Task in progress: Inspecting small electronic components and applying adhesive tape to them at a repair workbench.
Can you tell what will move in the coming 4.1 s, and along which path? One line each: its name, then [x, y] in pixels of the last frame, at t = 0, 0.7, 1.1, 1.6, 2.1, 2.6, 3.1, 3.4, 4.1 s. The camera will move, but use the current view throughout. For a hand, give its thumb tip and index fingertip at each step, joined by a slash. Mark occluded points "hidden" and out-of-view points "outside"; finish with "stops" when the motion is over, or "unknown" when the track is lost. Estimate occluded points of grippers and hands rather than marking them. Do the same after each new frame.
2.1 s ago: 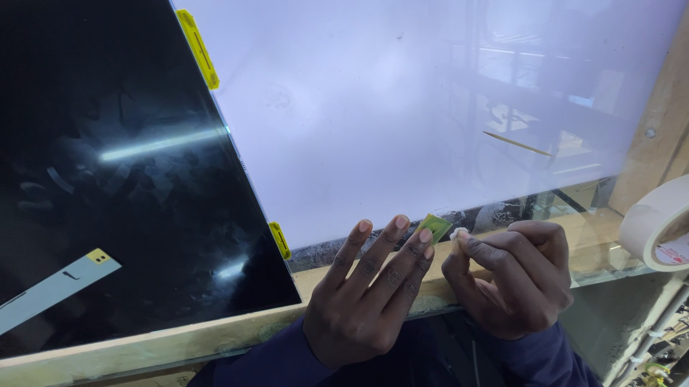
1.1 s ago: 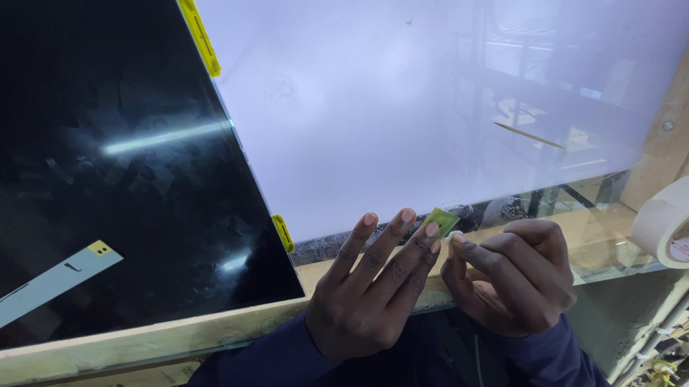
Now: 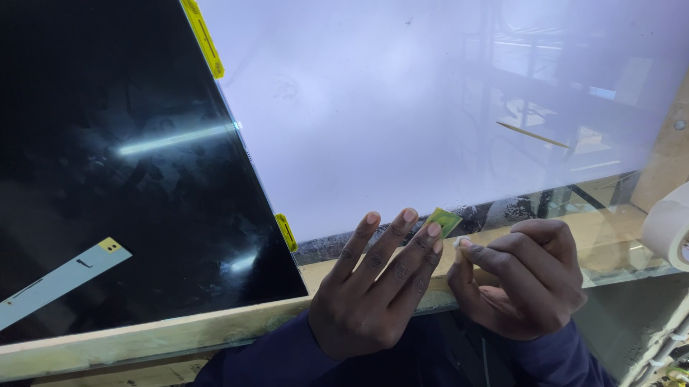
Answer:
small yellow-green flexible chip film: [442, 223] [442, 230] [429, 233] [422, 230] [422, 230] [424, 231] [427, 231] [426, 231] [418, 248]
small white cotton wad: [461, 243] [454, 270] [435, 253] [435, 259] [433, 246] [439, 244] [450, 245] [454, 242] [474, 253]
left hand: [433, 262]/[444, 241] [431, 254]/[440, 253] [425, 272]/[422, 275] [419, 282]/[406, 288] [414, 280]/[405, 288] [414, 276]/[404, 289] [413, 277]/[405, 287] [415, 275]/[402, 289] [415, 262]/[423, 278]
right hand: [466, 241]/[464, 251] [455, 272]/[460, 276] [434, 252]/[441, 265] [434, 265]/[441, 267] [434, 248]/[435, 253] [438, 248]/[443, 256] [450, 246]/[452, 256] [454, 244]/[457, 256] [479, 252]/[488, 265]

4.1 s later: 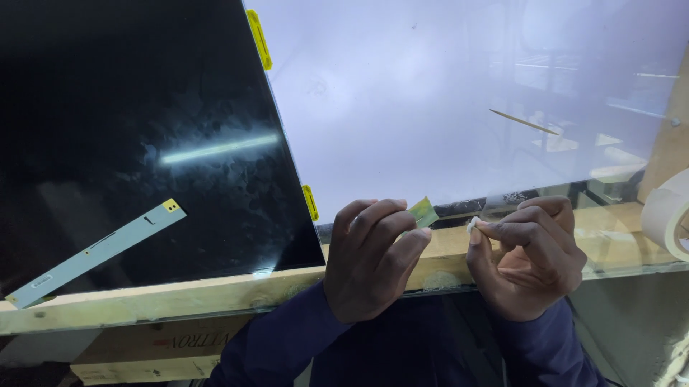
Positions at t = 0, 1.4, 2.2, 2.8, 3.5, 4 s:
small yellow-green flexible chip film: [422, 213] [432, 235] [428, 232] [427, 230] [430, 230] [433, 225]
small white cotton wad: [474, 224] [453, 235] [451, 224] [453, 218] [463, 226] [458, 235]
left hand: [420, 228]/[424, 234] [417, 261]/[432, 241] [412, 256]/[429, 237] [411, 257]/[430, 237] [417, 253]/[430, 237] [413, 251]/[431, 233]
right hand: [478, 222]/[486, 233] [452, 232]/[454, 245] [448, 222]/[457, 241] [451, 215]/[457, 237] [463, 224]/[469, 241] [461, 235]/[462, 252]

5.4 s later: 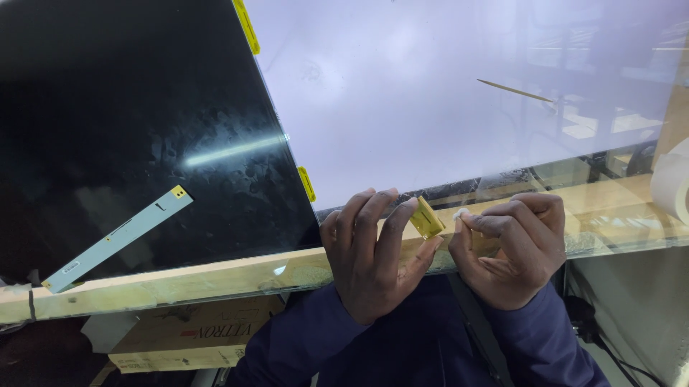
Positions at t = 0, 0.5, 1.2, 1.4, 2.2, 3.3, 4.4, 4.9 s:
small yellow-green flexible chip film: [425, 217] [444, 168] [439, 171] [431, 174] [417, 176] [420, 172] [427, 173] [428, 174]
small white cotton wad: [462, 214] [463, 215] [481, 188] [479, 179] [434, 191] [443, 192] [486, 173] [486, 175]
left hand: [437, 228]/[412, 204] [405, 173]/[393, 164] [436, 221]/[462, 202] [424, 217]/[448, 190] [398, 219]/[412, 187] [394, 215]/[410, 182] stops
right hand: [465, 211]/[469, 226] [465, 213]/[472, 225] [481, 188]/[487, 197] [485, 172]/[483, 179] [433, 187]/[440, 203] [443, 189]/[453, 202] [484, 167]/[490, 173] [488, 167]/[489, 174]

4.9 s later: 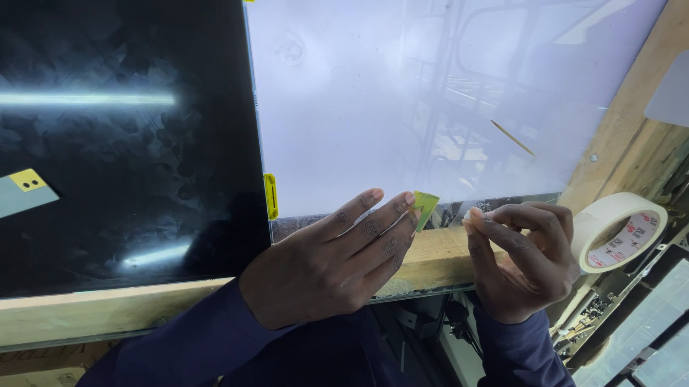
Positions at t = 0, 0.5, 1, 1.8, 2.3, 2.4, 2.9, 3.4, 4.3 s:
small white cotton wad: [470, 215] [470, 215] [424, 228] [447, 233] [465, 263] [465, 276] [474, 315] [482, 329] [453, 318]
left hand: [398, 253]/[415, 223] [397, 255]/[414, 223] [401, 251]/[413, 220] [397, 251]/[411, 222] [411, 270]/[423, 262] [423, 304]/[426, 299] [484, 331]/[480, 323] [487, 342]/[485, 337] [454, 324]/[464, 320]
right hand: [469, 207]/[478, 217] [469, 214]/[480, 218] [419, 228]/[426, 234] [453, 230]/[457, 236] [473, 277]/[475, 265] [476, 288]/[474, 274] [463, 326]/[463, 295] [483, 325]/[469, 318] [444, 312]/[449, 304]

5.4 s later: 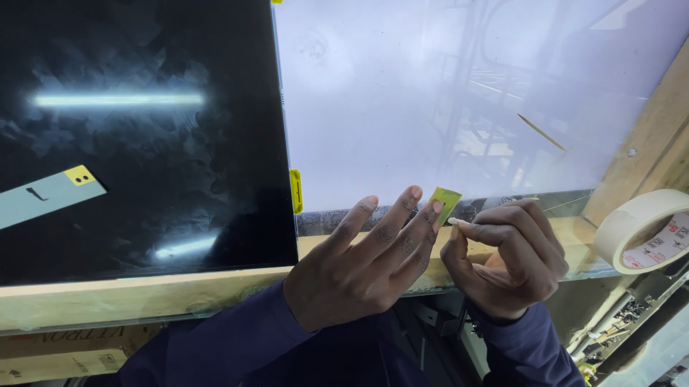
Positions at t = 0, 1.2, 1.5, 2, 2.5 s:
left hand: [425, 248]/[436, 222] [428, 247]/[445, 220] [429, 246]/[445, 219] [432, 248]/[448, 228] [437, 248]/[454, 229]

